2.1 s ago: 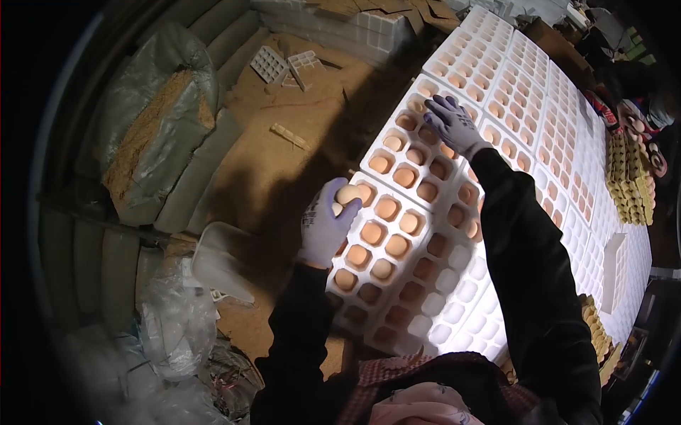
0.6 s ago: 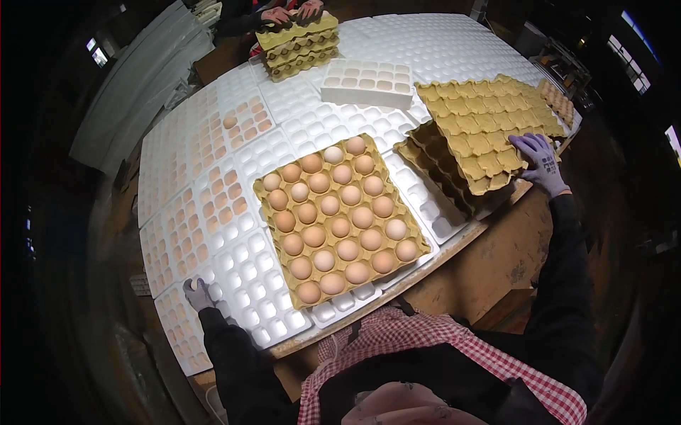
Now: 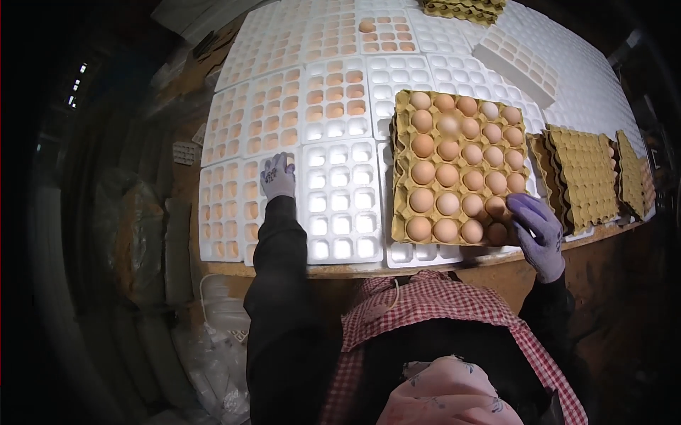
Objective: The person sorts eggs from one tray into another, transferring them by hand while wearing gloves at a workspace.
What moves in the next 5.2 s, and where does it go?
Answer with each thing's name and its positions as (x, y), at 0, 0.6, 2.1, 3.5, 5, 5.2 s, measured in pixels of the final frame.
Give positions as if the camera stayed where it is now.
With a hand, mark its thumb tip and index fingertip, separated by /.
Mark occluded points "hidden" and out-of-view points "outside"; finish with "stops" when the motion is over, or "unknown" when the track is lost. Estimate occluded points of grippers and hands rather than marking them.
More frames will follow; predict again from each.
handful of brown eggs: (432, 229) (385, 202) (318, 157) hidden hidden hidden
handful of brown eggs: (497, 218) (500, 203) (342, 158) hidden hidden hidden
left hand: (294, 161)/(284, 150) (394, 213)/(387, 186) (328, 147)/(323, 133) (421, 111)/(404, 86) (476, 122)/(486, 99) (475, 111)/(478, 97)
right hand: (516, 223)/(512, 201) (486, 205)/(488, 184) (340, 162)/(332, 146) (465, 103)/(460, 76) (507, 133)/(493, 112) (511, 119)/(506, 103)

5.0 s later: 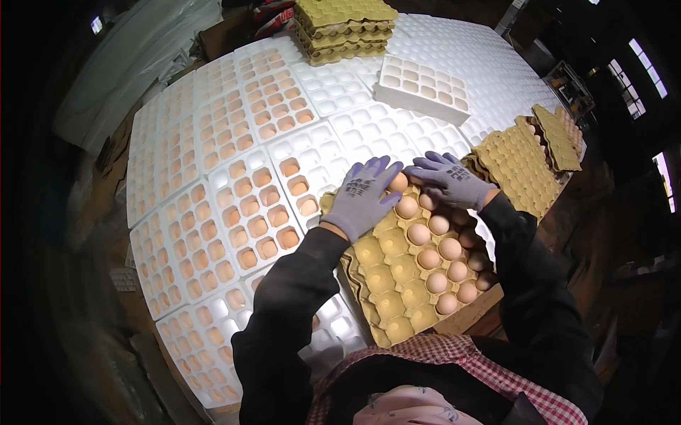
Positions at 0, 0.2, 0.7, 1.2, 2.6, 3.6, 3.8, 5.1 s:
pair of brown eggs: (397, 182) (390, 184) (397, 186) (325, 168) hidden hidden hidden hidden
pair of brown eggs: (424, 178) (427, 175) (483, 159) (398, 149) hidden hidden hidden hidden
pair of brown eggs: hidden hidden hidden hidden (411, 233) (421, 248) (320, 219) hidden
pair of brown eggs: hidden hidden hidden hidden (458, 211) (445, 239) (374, 182) hidden
left hand: (397, 194)/(398, 162) (393, 186)/(390, 165) (416, 206)/(410, 182) (337, 182)/(326, 158) (419, 227)/(410, 206) (423, 258)/(414, 241) (342, 233)/(319, 207) (366, 149)/(369, 137)
right hand: (430, 187)/(410, 171) (432, 175)/(420, 158) (491, 158)/(475, 147) (395, 168)/(394, 145) (464, 211)/(457, 196) (436, 247)/(449, 228) (376, 212)/(369, 175) (482, 164)/(468, 153)

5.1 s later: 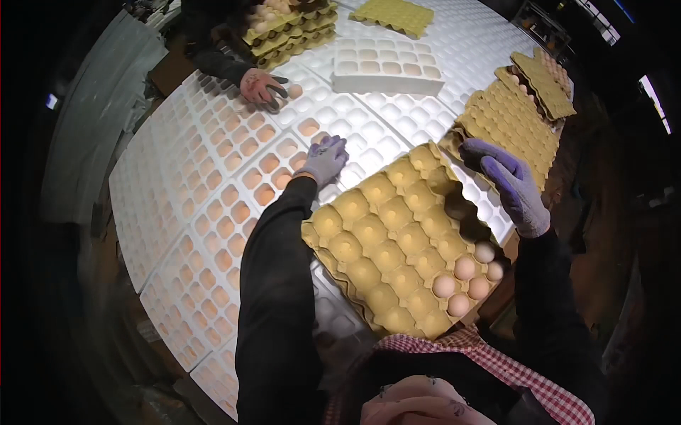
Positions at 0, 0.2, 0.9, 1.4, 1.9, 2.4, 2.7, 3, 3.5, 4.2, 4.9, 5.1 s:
yellow pulp egg tray: (402, 242) (402, 242) (402, 242) (402, 242) (402, 242) (402, 242) (395, 262) (484, 169) (515, 149) stops
handful of brown eggs: (453, 292) (453, 292) (450, 300) (444, 308) (263, 384) hidden hidden hidden hidden hidden hidden hidden
handful of brown eggs: (488, 262) (488, 262) (513, 258) (476, 277) (260, 336) hidden hidden hidden hidden hidden hidden hidden
pair of brown eggs: hidden hidden hidden hidden hidden hidden hidden hidden (441, 282) (445, 249) (359, 359) (355, 366)
pair of brown eggs: hidden hidden hidden hidden hidden hidden hidden hidden (472, 244) (490, 199) (358, 347) (339, 318)
left hand: (343, 147)/(344, 132) (372, 188)/(373, 162) (443, 286)/(437, 257) (458, 315)/(439, 300) (268, 373)/(253, 372) (289, 377)/(272, 373) (310, 369)/(288, 366) (305, 374)/(286, 369) (447, 290)/(439, 270) (463, 256)/(452, 235) (376, 350)/(359, 350) (366, 361)/(345, 363)
right hand: (478, 151)/(458, 137) (500, 242)/(495, 219) (516, 261)/(499, 241) (479, 299)/(462, 269) (276, 351)/(257, 348) (254, 358)/(239, 350) (430, 346)/(397, 321) (522, 230)/(518, 217) (488, 228)/(481, 207) (494, 211)/(474, 189) (370, 347)/(351, 343) (341, 324)/(331, 319)

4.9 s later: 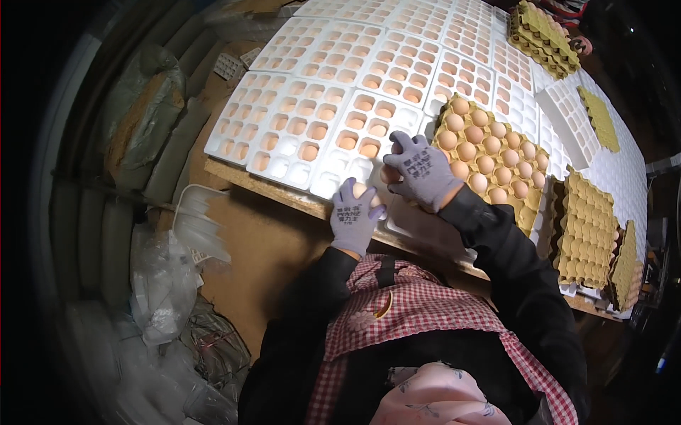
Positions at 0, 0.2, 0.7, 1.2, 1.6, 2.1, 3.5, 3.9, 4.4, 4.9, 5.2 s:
pair of brown eggs: hidden hidden (429, 180) (427, 182) (456, 175) (459, 157) hidden hidden hidden hidden hidden
pair of brown eggs: hidden hidden hidden (506, 195) (538, 192) (506, 176) hidden hidden hidden hidden hidden
pair of brown eggs: hidden hidden hidden hidden hidden hidden hidden (444, 160) (442, 140) (436, 105) (425, 97)
pair of brown eggs: hidden hidden hidden hidden hidden hidden hidden (470, 158) (487, 165) (487, 126) (476, 100)
left hand: (380, 206)/(375, 188) (367, 200)/(356, 181) (371, 169)/(369, 158) (424, 197)/(434, 175) (448, 210)/(462, 191) (456, 178)/(457, 155) (233, 135)/(216, 136) (418, 172)/(434, 145) (436, 154)/(447, 136) (441, 125)/(441, 100) (434, 115)/(440, 98)
right hand: (398, 183)/(395, 163) (393, 162)/(390, 154) (479, 121)/(477, 106) (498, 196)/(499, 178) (542, 199)/(539, 175) (489, 196)/(499, 171) (296, 194)/(290, 185) (467, 170)/(468, 142) (489, 175)/(489, 154) (483, 134)/(488, 120) (471, 106)/(473, 101)

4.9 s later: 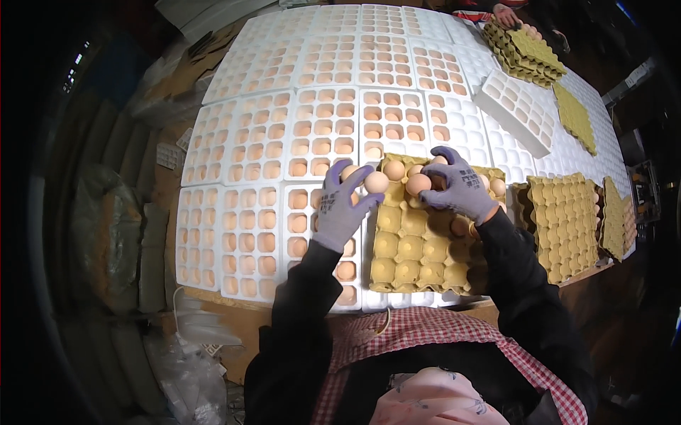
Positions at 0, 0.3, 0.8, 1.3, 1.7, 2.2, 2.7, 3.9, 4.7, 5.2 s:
yellow pulp egg tray: (564, 225) (564, 225) (564, 225) (564, 225) (564, 225) (564, 225) (564, 225) (564, 225) (571, 218) (588, 223)
yellow pulp egg tray: (434, 225) (434, 225) (434, 225) (434, 225) (442, 225) (438, 228) (320, 216) (311, 232) stops
pair of brown eggs: (365, 178) (353, 162) (333, 193) hidden hidden hidden hidden hidden hidden hidden
pair of brown eggs: (426, 177) (408, 138) (467, 137) hidden hidden hidden hidden hidden hidden hidden
left hand: (378, 198)/(368, 170) (370, 176)/(370, 155) (336, 199)/(329, 181) (438, 146)/(442, 132) (423, 143)/(412, 119) (390, 226)/(391, 214) (241, 255)/(243, 242) (300, 234)/(296, 204) (370, 252)/(365, 216) (536, 257)/(531, 237)
right hand: (424, 190)/(425, 168) (405, 148)/(405, 139) (463, 120)/(454, 116) (482, 128)/(477, 124) (499, 235)/(507, 223) (499, 231)/(493, 226) (396, 231)/(392, 202) (530, 236)/(546, 217) (542, 243)/(548, 213) (567, 260)/(589, 230)

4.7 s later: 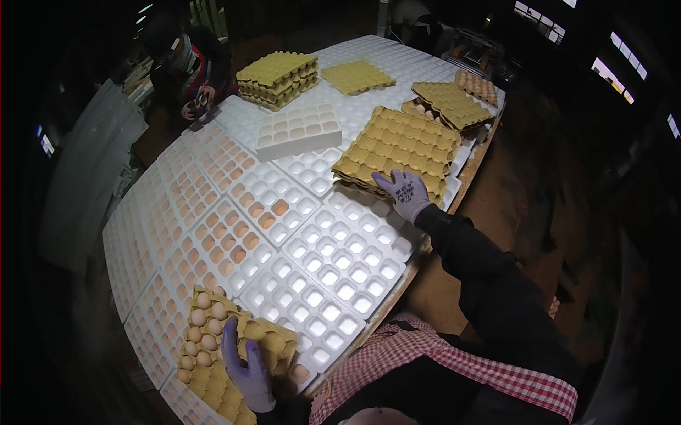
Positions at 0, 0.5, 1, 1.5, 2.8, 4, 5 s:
yellow pulp egg tray: (400, 152) (417, 135) (406, 130) (440, 81) (457, 96) stops
yellow pulp egg tray: hidden hidden (398, 168) (403, 191) (396, 190) (381, 198) (381, 198)
pair of brown eggs: hidden hidden hidden hidden (421, 195) (412, 198) (321, 251)
pair of brown eggs: hidden hidden hidden hidden (435, 170) (429, 156) (324, 229)
left hand: (249, 340)/(231, 320) (401, 210)/(388, 200) (392, 176)/(406, 166) (389, 212)/(390, 207) (368, 207)/(362, 210) (430, 198)/(420, 187) (316, 243)/(302, 242)
right hand: (402, 193)/(380, 171) (428, 183)/(417, 143) (433, 173)/(423, 134) (485, 124)/(471, 92) (418, 159)/(413, 159) (434, 159)/(420, 153) (322, 230)/(313, 228)

